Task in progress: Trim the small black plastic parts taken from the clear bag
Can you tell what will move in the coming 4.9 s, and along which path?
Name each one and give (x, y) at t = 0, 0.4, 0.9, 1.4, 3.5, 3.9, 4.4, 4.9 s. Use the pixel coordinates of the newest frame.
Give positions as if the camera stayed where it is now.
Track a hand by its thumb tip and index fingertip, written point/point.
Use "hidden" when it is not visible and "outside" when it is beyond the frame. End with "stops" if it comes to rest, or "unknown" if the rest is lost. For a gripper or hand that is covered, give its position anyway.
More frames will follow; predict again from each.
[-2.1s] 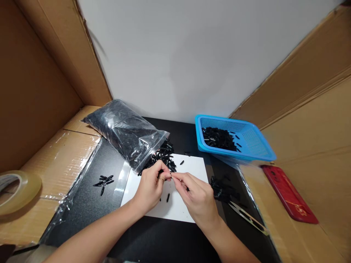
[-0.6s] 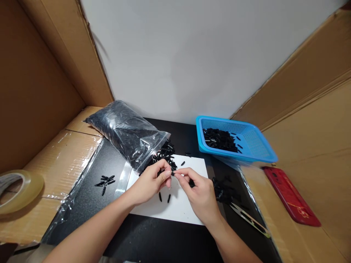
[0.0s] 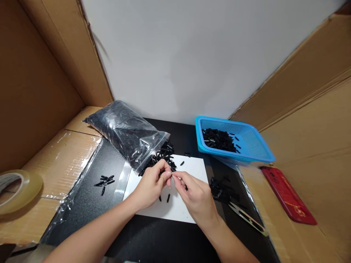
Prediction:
handful of small black plastic parts: (161, 172) (161, 173) (160, 174) (158, 172) (156, 175) (151, 170) (156, 180) (159, 170)
left hand: (173, 169)/(170, 177) (170, 174)/(170, 181) (175, 169)/(168, 176) (174, 166)/(167, 173) (163, 162)/(167, 165) (155, 160)/(158, 158) (163, 165)/(166, 165) (174, 165)/(174, 167)
right hand: (177, 176)/(171, 178) (176, 178)/(171, 183) (187, 170)/(185, 171) (183, 171)/(178, 171) unknown

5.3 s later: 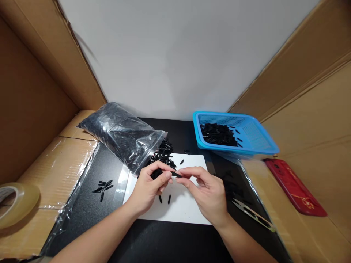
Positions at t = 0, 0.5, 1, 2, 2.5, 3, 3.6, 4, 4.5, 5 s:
left hand: (173, 171)/(172, 172) (173, 172)/(171, 176) (174, 175)/(170, 179) (168, 176)/(172, 180) (157, 178)/(168, 186) (160, 181)/(171, 190) (166, 173)/(165, 179) (170, 173)/(165, 180) (172, 174)/(171, 175) (172, 173)/(168, 175)
right hand: (178, 176)/(178, 174) (180, 176)/(180, 177) (180, 177)/(180, 179) (178, 177)/(172, 180) (177, 179)/(171, 183) (180, 179)/(175, 188) (188, 168)/(182, 171) (176, 179)/(173, 175) (178, 178)/(177, 179) (177, 175)/(173, 173)

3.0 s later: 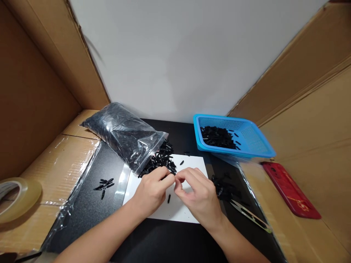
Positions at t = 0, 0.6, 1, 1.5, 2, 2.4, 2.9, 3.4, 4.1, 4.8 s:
handful of small black plastic parts: hidden (153, 175) (157, 174) (158, 175) (157, 174) (155, 176) (164, 183) (166, 189) (168, 199) (168, 197)
left hand: (161, 179)/(172, 188) (168, 171)/(167, 177) (172, 171)/(167, 178) (174, 171)/(172, 174) (174, 171)/(170, 173) (157, 160)/(165, 169) (169, 170)/(170, 183) (175, 177)/(175, 185) (183, 181)/(176, 191) (179, 180)/(181, 191)
right hand: (181, 177)/(176, 186) (189, 167)/(183, 169) (178, 177)/(175, 173) (179, 176)/(178, 177) (178, 174)/(175, 171) (178, 170)/(177, 171) (164, 189)/(164, 195) (171, 187)/(175, 191) (188, 177)/(183, 179) (184, 183)/(182, 183)

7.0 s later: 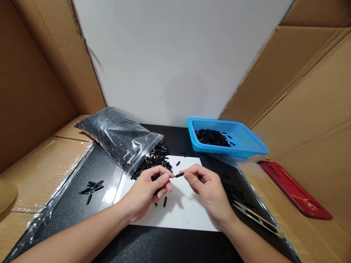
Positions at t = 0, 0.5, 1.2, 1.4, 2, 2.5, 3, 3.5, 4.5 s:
handful of small black plastic parts: (157, 184) (159, 188) (159, 187) (159, 189) (161, 190) (161, 190) (160, 189) stops
small black plastic part: hidden (170, 176) (175, 175) (178, 174) (179, 175) hidden hidden hidden hidden
small black plastic part: hidden hidden hidden hidden hidden (173, 176) (175, 179) (177, 176) (184, 175)
left hand: (174, 170)/(172, 178) (170, 175)/(175, 173) (170, 170)/(171, 172) (172, 175)/(172, 172) (176, 175)/(175, 174) (175, 172)/(166, 183) (178, 177)/(167, 184) (175, 177)/(176, 178) (175, 175)/(178, 173)
right hand: (182, 172)/(180, 176) (187, 169)/(189, 179) (180, 175)/(176, 176) (181, 173)/(179, 175) (183, 171)/(187, 181) (195, 171)/(196, 178) (178, 180)/(174, 179) (181, 176)/(178, 175) (188, 168)/(193, 179)

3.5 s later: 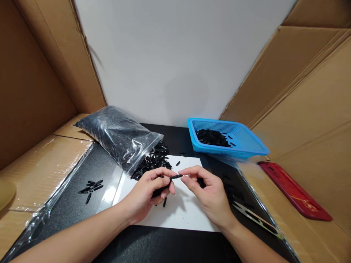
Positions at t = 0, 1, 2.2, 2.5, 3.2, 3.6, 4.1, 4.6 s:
handful of small black plastic parts: (159, 191) (158, 189) (157, 189) (157, 189) (158, 181) (157, 182) (158, 182) (153, 177)
small black plastic part: (177, 176) (184, 175) hidden hidden hidden hidden hidden hidden
small black plastic part: hidden (173, 177) (173, 180) (178, 177) (180, 178) (176, 181) (175, 181) (178, 177)
left hand: (175, 177)/(176, 178) (175, 175)/(179, 173) (175, 177)/(174, 175) (175, 183)/(174, 175) (176, 175)/(176, 178) (175, 174)/(171, 188) (177, 177)/(172, 182) (169, 166)/(171, 178)
right hand: (181, 176)/(178, 175) (188, 169)/(193, 179) (178, 180)/(172, 177) (179, 177)/(178, 180) (182, 176)/(181, 180) (178, 180)/(176, 185) (179, 180)/(178, 187) (182, 176)/(181, 185)

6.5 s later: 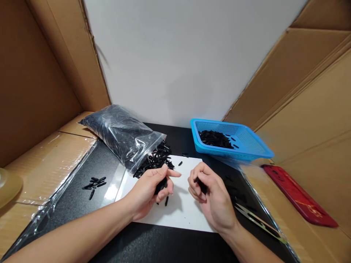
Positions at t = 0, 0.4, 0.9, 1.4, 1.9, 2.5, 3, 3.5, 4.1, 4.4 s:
handful of small black plastic parts: (161, 186) (163, 188) (163, 190) (163, 191) (163, 188) (164, 180) (162, 181) (160, 178) stops
small black plastic part: hidden (169, 184) (178, 174) (180, 176) (182, 177) hidden hidden hidden hidden hidden
left hand: (172, 165)/(178, 177) (171, 165)/(178, 166) (176, 169)/(179, 180) (179, 172)/(175, 184) (179, 175)/(175, 173) (183, 178)/(182, 183) (185, 181)/(179, 184) (178, 174)/(181, 174) (178, 171)/(174, 186) (180, 173)/(175, 184)
right hand: (195, 171)/(196, 183) (173, 184)/(167, 179) (182, 173)/(181, 177) (185, 171)/(181, 181) (185, 177)/(183, 177) (194, 168)/(193, 177) (180, 178)/(176, 176) (182, 176)/(177, 172) (187, 167)/(194, 182) (180, 175)/(178, 177)

